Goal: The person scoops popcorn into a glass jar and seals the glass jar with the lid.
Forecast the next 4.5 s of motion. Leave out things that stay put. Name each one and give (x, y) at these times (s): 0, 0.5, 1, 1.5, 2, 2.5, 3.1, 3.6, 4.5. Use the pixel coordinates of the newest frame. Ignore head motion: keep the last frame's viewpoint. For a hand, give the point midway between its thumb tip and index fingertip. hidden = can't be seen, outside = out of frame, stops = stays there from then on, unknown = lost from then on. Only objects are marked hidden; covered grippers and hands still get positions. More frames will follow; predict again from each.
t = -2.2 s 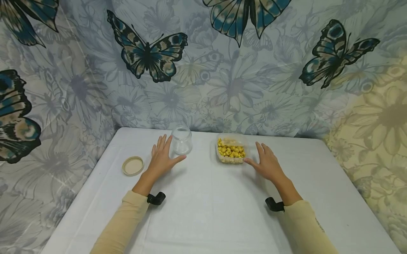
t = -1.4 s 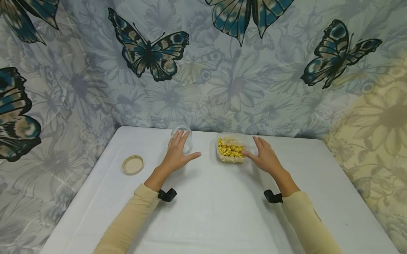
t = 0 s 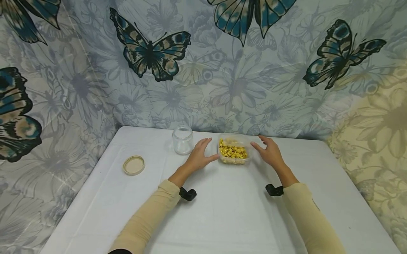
clear plastic scoop: (242, 149) (242, 149) (242, 149) (241, 146) (248, 139) (245, 147) (239, 150) stops
left hand: (221, 147) (226, 149) (228, 149) stops
right hand: (262, 139) (265, 138) (263, 139) (263, 135) (265, 122) (262, 132) (260, 143) (264, 141) (262, 145)

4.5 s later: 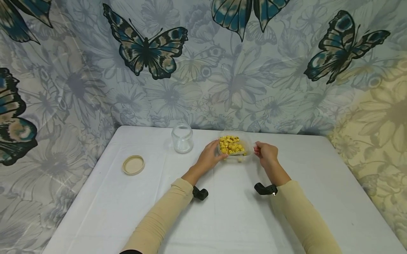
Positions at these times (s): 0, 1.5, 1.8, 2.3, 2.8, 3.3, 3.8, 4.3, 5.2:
clear plastic scoop: (238, 148) (241, 143) (241, 142) (240, 142) (239, 140) (237, 138) (234, 134) (230, 131) (217, 127)
right hand: (262, 142) (270, 138) (272, 138) (270, 137) (268, 136) (266, 132) (262, 128) (258, 125) (244, 121)

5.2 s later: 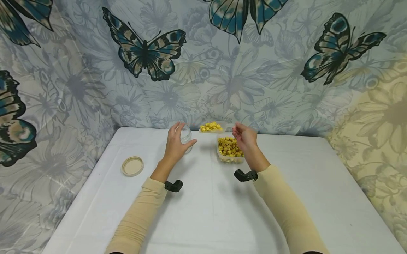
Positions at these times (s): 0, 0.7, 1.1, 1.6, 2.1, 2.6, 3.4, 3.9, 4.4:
clear plastic scoop: (215, 128) (204, 126) (202, 126) (201, 124) (197, 123) stops
left hand: (196, 132) (184, 133) stops
right hand: (242, 122) (230, 121) (227, 120) (223, 115) (217, 111) (213, 108) (207, 106) (211, 106) (213, 108)

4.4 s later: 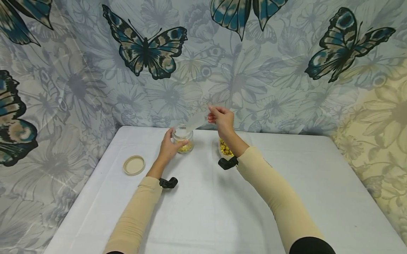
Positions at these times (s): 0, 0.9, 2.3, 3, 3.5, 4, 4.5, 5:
clear plastic scoop: (197, 121) (199, 120) (219, 114) (237, 120) (243, 126) (245, 131) (248, 133) (248, 134)
left hand: (185, 133) (186, 134) (192, 126) (207, 130) (216, 137) (222, 144) (228, 147) (230, 147)
right hand: (215, 107) (219, 109) (247, 103) (264, 110) (268, 116) (269, 120) (268, 118) (262, 119)

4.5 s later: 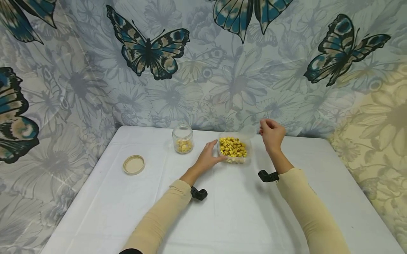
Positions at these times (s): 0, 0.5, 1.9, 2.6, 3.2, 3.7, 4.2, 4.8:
clear plastic scoop: (248, 134) (248, 135) (238, 146) (238, 148) (238, 147) (237, 146) (239, 144) (240, 143)
right hand: (267, 120) (262, 120) (253, 136) (256, 140) (260, 140) (259, 139) (264, 139) (266, 137)

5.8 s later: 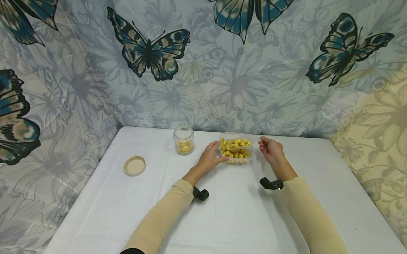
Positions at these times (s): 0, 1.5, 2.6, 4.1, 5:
clear plastic scoop: (241, 144) (238, 137) (230, 129) (209, 126) (206, 125)
right hand: (267, 137) (263, 129) (255, 121) (232, 117) (229, 116)

